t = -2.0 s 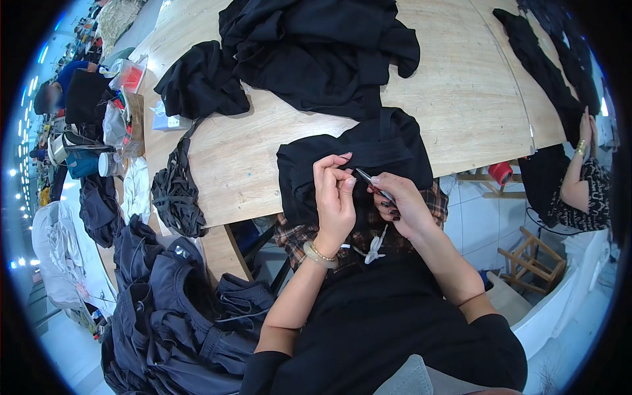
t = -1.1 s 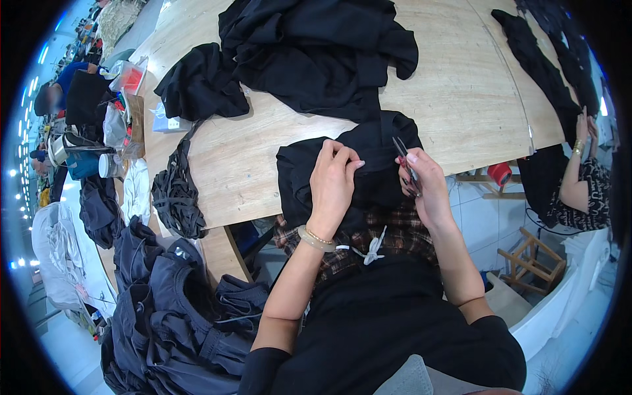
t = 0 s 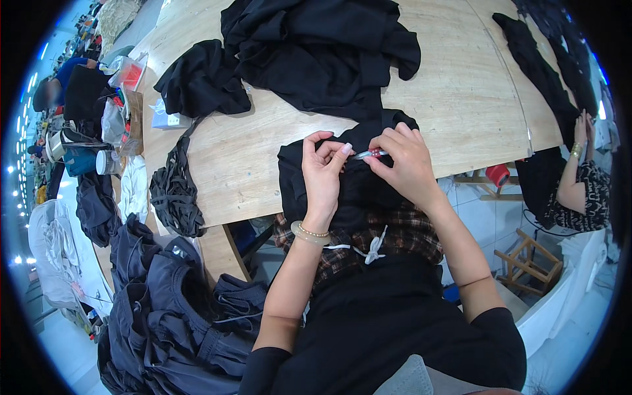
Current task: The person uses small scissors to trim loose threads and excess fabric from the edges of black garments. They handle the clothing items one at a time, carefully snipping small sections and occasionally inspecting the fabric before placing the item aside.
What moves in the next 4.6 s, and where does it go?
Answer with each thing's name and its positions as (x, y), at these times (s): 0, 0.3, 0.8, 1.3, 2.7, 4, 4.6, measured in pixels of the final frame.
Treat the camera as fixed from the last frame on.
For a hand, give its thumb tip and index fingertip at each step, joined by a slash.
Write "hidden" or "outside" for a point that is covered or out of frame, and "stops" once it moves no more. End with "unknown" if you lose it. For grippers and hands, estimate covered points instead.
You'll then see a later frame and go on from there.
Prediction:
small red-handled thread snips: (372, 153) (444, 110) (430, 120) (417, 158) (368, 171) (416, 113) (417, 114)
black shorts with logo patch: (357, 172) (364, 161) (370, 158) (356, 171) (359, 162) (352, 160) (353, 159)
left hand: (348, 146)/(332, 134) (362, 176)/(361, 180) (375, 183)/(368, 185) (318, 192)/(313, 185) (349, 157)/(345, 151) (246, 159)/(271, 132) (250, 160)/(275, 132)
right hand: (372, 158)/(378, 149) (437, 115)/(436, 114) (421, 122)/(419, 125) (401, 155)/(399, 145) (375, 157)/(367, 182) (406, 112)/(403, 119) (412, 118)/(405, 118)

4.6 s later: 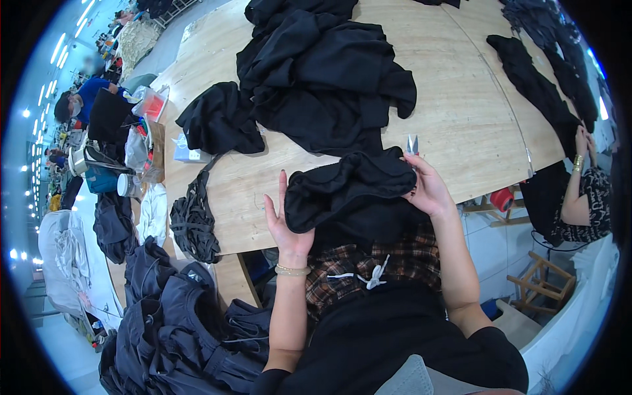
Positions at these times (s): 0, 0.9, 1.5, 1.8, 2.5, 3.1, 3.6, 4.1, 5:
small red-handled thread snips: (413, 151) (345, 46) (441, 167) (402, 159) (437, 160) (413, 158) (382, 172) (388, 178) (351, 193)
black shorts with logo patch: (355, 196) (236, 179) (318, 161) (316, 163) (334, 172) stops
left hand: (263, 196)/(286, 172) (115, 290)/(83, 262) (293, 248)/(282, 241) (295, 237)/(288, 243) (228, 228)/(231, 232) (266, 212)/(259, 210) (347, 214)/(340, 193) (345, 216)/(335, 195) (327, 197)/(326, 197)
right hand: (408, 155)/(401, 155) (321, 85)/(343, 85) (426, 164)/(426, 173) (386, 162)/(392, 170) (420, 160)/(422, 165) (405, 159)/(410, 161) (374, 175)/(375, 182) (378, 180)/(381, 187) (351, 198)/(357, 190)

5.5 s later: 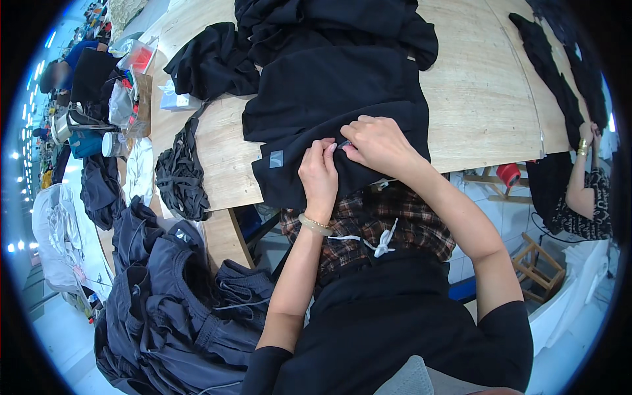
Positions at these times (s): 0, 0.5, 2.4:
small red-handled thread snips: (346, 144) (463, 128) (472, 140)
left hand: (330, 144)/(330, 146) (232, 186)/(244, 180) unknown
right hand: (348, 148)/(356, 139) (447, 118)/(456, 137) (462, 127)/(459, 146)

